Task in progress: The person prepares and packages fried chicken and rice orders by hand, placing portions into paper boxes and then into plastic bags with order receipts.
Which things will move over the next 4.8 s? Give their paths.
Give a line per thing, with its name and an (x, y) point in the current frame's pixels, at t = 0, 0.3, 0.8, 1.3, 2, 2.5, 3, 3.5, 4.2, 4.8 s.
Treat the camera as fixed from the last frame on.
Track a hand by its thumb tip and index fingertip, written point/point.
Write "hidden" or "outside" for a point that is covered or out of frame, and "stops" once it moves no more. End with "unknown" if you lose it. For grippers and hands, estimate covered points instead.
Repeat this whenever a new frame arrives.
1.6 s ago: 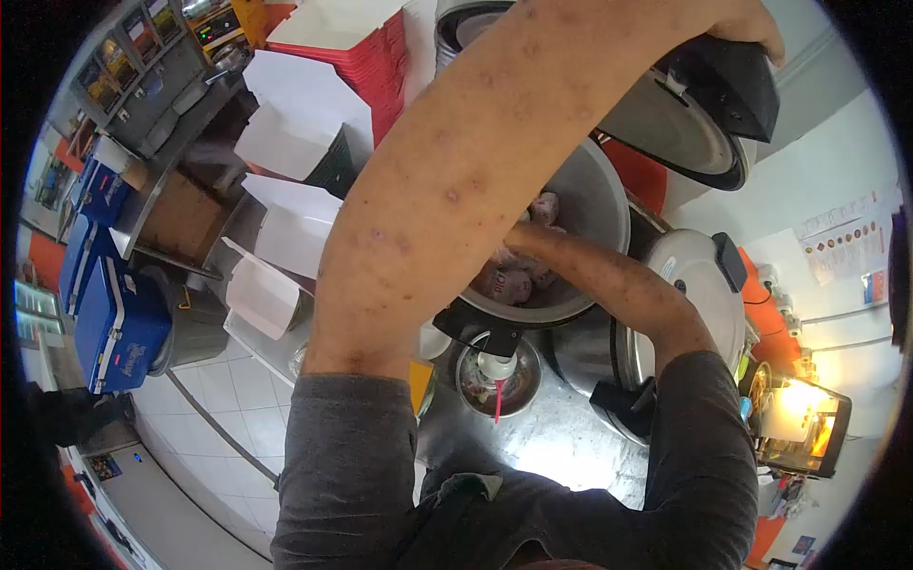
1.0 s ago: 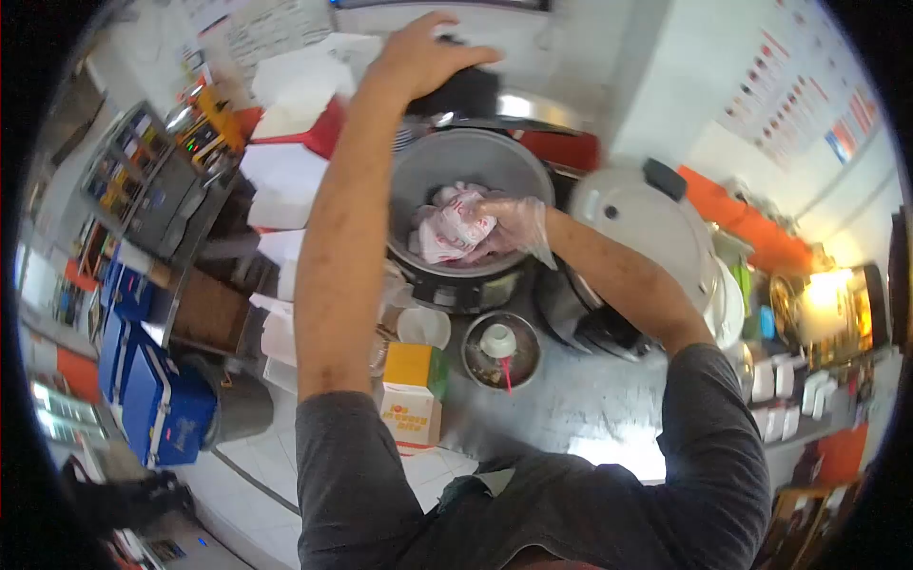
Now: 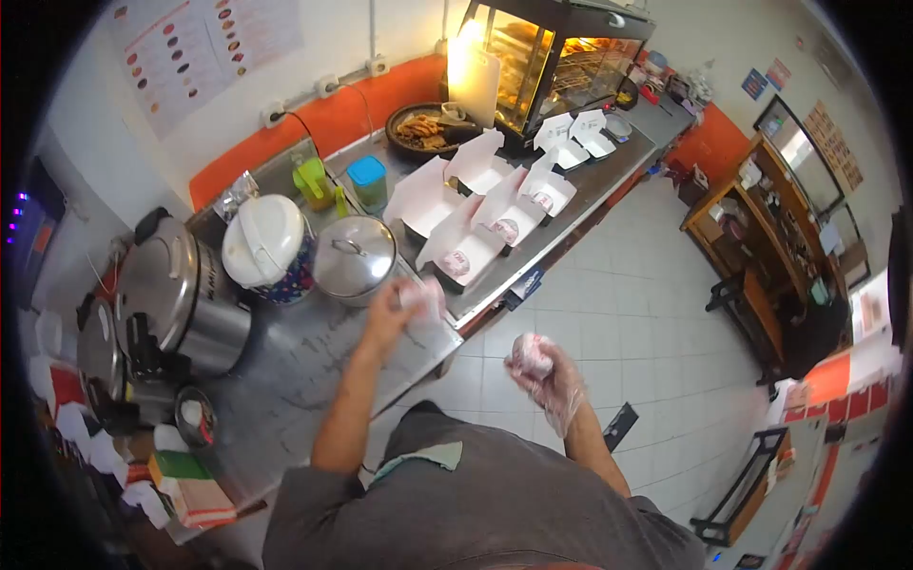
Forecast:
paper-wrapped rice portion: (419, 296) (424, 192) (420, 208) (416, 220) stops
paper-wrapped rice portion: (532, 355) (546, 183) (476, 184) (473, 192) stops
sliding glass warmer door: hidden hidden hidden (574, 79) (606, 69) (616, 63) stops
metal tray of fried chicken: hidden hidden hidden hidden (551, 75) (556, 77) (560, 94) (553, 92) (570, 83) (570, 83)
fried chicken piece: hidden hidden hidden hidden hidden hidden hidden hidden (573, 82) (496, 166)
left hand: (419, 304)/(413, 286) (429, 201)/(422, 187) (434, 228)/(436, 222) (473, 198)/(449, 206) (513, 199)/(500, 198) (541, 165)/(532, 162) (545, 173)/(536, 173) (550, 167)/(542, 167) (547, 165)/(533, 151) (559, 196)/(549, 182)
right hand: (541, 342)/(523, 339) (548, 181)/(545, 179) (473, 186)/(476, 188) (551, 90)/(556, 90) (568, 82)/(570, 88) (551, 86)/(551, 87) (590, 97)/(589, 99) (584, 92)/(586, 91) (575, 86)/(574, 75) (511, 139)/(510, 141)

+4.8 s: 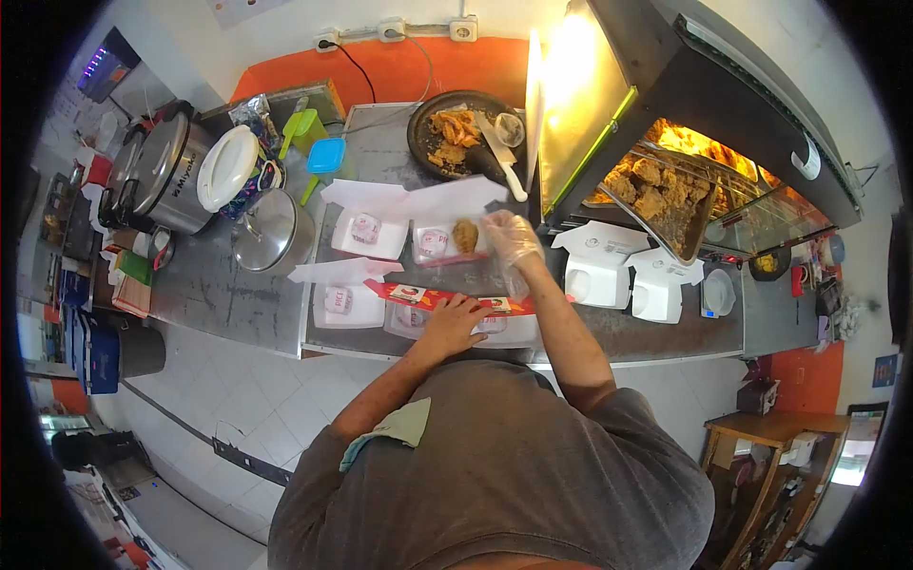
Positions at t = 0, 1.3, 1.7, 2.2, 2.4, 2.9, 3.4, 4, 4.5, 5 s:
fried chicken piece: hidden hidden hidden (641, 267) (521, 317) (528, 307) stops
fried chicken piece: hidden hidden hidden hidden hidden hidden hidden (707, 232) (437, 308) (443, 310)
left hand: (482, 336)/(490, 310) (481, 303)/(481, 283) (473, 305)/(473, 284) (462, 302)/(458, 276) (466, 300)/(462, 274) (452, 310)/(449, 285) (459, 309)/(455, 284) (392, 310)/(380, 293) (391, 328)/(379, 314) (407, 326)/(396, 309)
right hand: (484, 222)/(492, 221) (690, 196)/(699, 184) (689, 200)/(702, 184) (645, 284)/(638, 253) (526, 334)/(521, 308) (690, 231)/(690, 227) (687, 203)/(692, 184) (683, 240)/(714, 222) (449, 328)/(444, 298) (696, 226)/(698, 222)

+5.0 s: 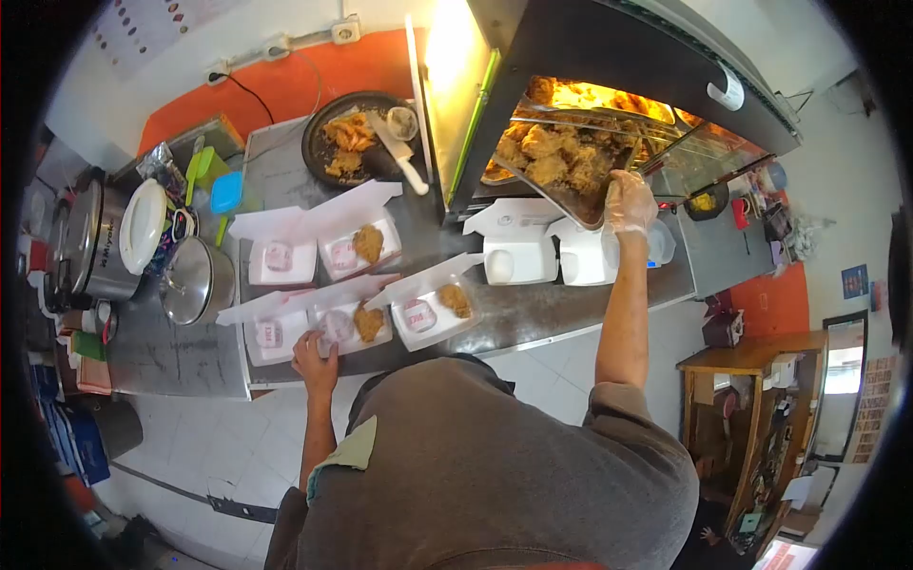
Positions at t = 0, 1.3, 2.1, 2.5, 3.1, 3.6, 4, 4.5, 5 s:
metal tray of fried chicken: (564, 168) (564, 168) (564, 168) (564, 168) (564, 168) (564, 168) (564, 168) (561, 143) hidden
fried chicken piece: hidden (590, 189) (302, 257) stops
fried chicken piece: hidden hidden hidden hidden hidden (613, 144) (594, 192) (554, 162) (283, 276)
left hand: (336, 347)/(321, 332) (375, 309)/(368, 299) (270, 367)/(268, 367) (296, 334)/(280, 332) (385, 357)/(371, 348) (481, 307)/(476, 288) (457, 328)/(452, 309) (354, 346)/(343, 334) (234, 318)/(212, 301)
right hand: (612, 182)/(613, 177) (586, 193)/(584, 174) (333, 228)/(330, 216) (593, 157)/(599, 151) (584, 134)/(591, 133) (617, 140)/(631, 133) (598, 213)/(622, 198) (539, 185)/(571, 180) (264, 291)/(249, 263)

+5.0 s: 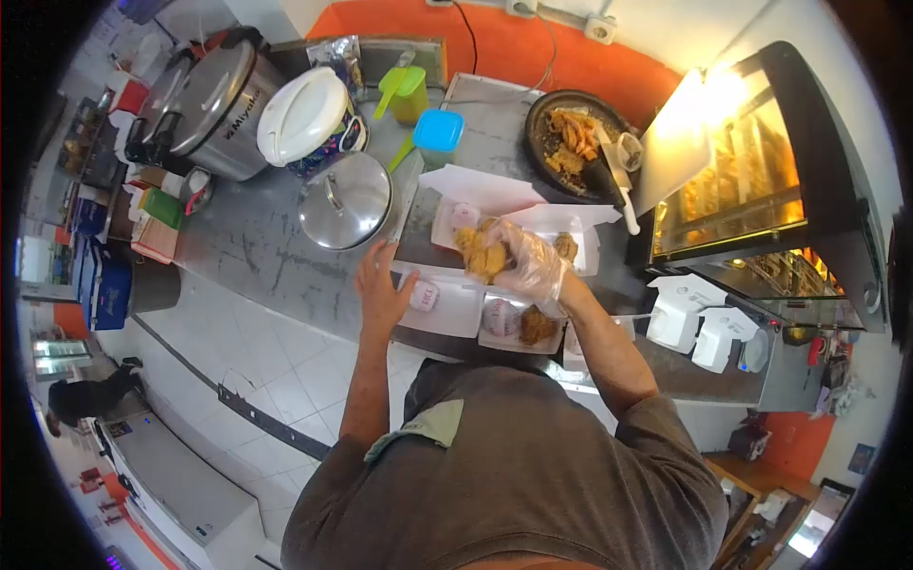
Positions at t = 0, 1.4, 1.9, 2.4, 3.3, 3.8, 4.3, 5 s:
fried chicken piece: (482, 252) (447, 306) stops
black stone pestle: (601, 180) (495, 280) (427, 297) (421, 316) (542, 316) (622, 363) (636, 335) (597, 239)
left hand: (413, 275)/(393, 246) (385, 295)/(385, 289) (387, 304)/(384, 292) (401, 308)/(399, 283) (404, 306)/(401, 281) (428, 310)/(417, 283) (438, 306)/(422, 281) (408, 308)/(390, 289)
right hand: (497, 277)/(496, 243) (499, 299)/(498, 246) (422, 315)/(434, 291) (419, 327)/(428, 306) (526, 327)/(542, 308) (620, 372)/(629, 348) (626, 343)/(630, 328) (596, 255)/(606, 236)

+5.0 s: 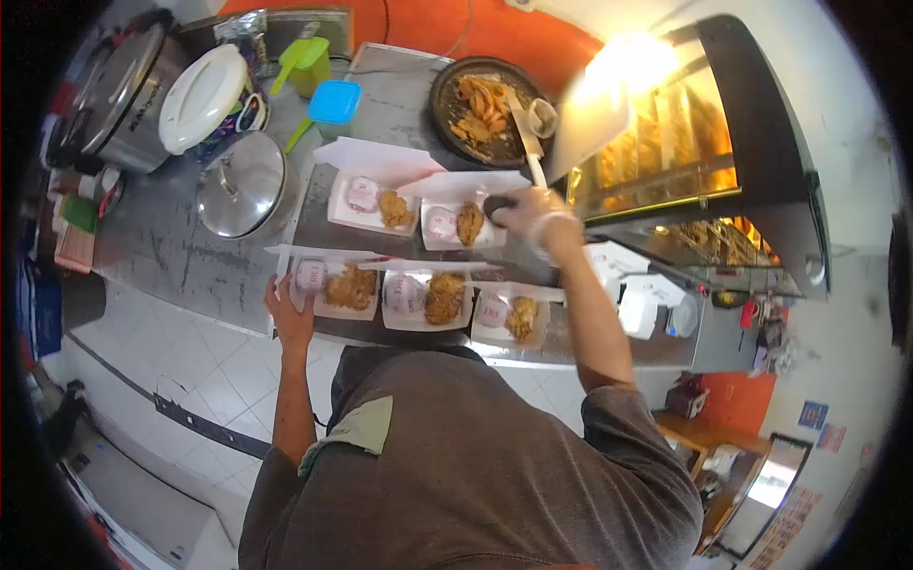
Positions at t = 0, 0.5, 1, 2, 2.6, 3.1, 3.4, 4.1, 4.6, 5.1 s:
black stone pestle: (501, 208) (467, 229) (389, 199) (500, 111) (515, 152) stops
white paper box with rice: (599, 282) (599, 282) (599, 282) (599, 282) (599, 282) (589, 286) (621, 301) (724, 342) (697, 311) (711, 318)
white paper box: (641, 308) (641, 308) (641, 308) (641, 308) (641, 308) (639, 313) (661, 337) (754, 360) (724, 321) (725, 323)
left hand: (309, 293)/(289, 275) (290, 309)/(271, 299) (277, 301)/(260, 289) (295, 305)/(289, 292) (290, 284)/(279, 274) (504, 306)/(500, 292) (502, 331)/(495, 318) (587, 344)/(584, 338) (519, 413)/(516, 414) (439, 420)/(435, 422)
right hand: (499, 225)/(511, 205) (472, 229)/(476, 217) (396, 211)/(396, 191) (493, 130)/(501, 127) (593, 260)/(583, 260) (612, 308)/(611, 304) (643, 327)/(641, 323) (742, 355)/(743, 354) (714, 324)/(714, 324) (667, 282)/(661, 276)

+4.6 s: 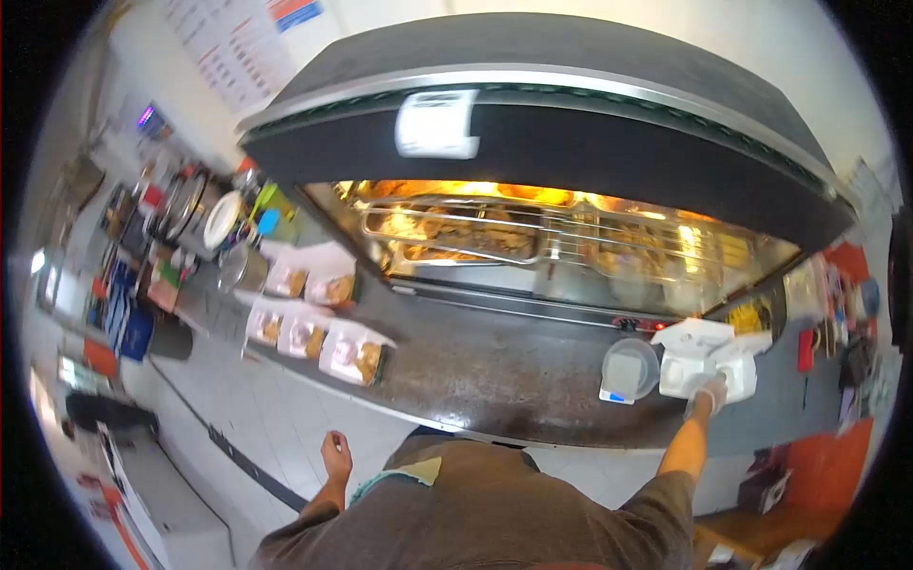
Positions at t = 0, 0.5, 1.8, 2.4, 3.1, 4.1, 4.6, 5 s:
white cutting board: (367, 178) (367, 178) (405, 328) (485, 372) stops
white-handled knife: (377, 223) (377, 223) (377, 223) (377, 223) (377, 223) (377, 223) (373, 214) (398, 218)
left hand: (342, 437)/(340, 437) (321, 443)/(319, 444) (315, 399)/(314, 396) (363, 431)/(362, 428) (405, 493)/(403, 487) (371, 461)/(374, 460) (348, 458)/(348, 458) (340, 447)/(340, 445)
right hand: (714, 377)/(719, 378) (337, 280)/(342, 278) (290, 420)/(347, 380) (397, 381)/(409, 361) (480, 125)/(484, 102) (476, 374)/(465, 359) (330, 247)/(330, 238) (353, 232)/(361, 227)

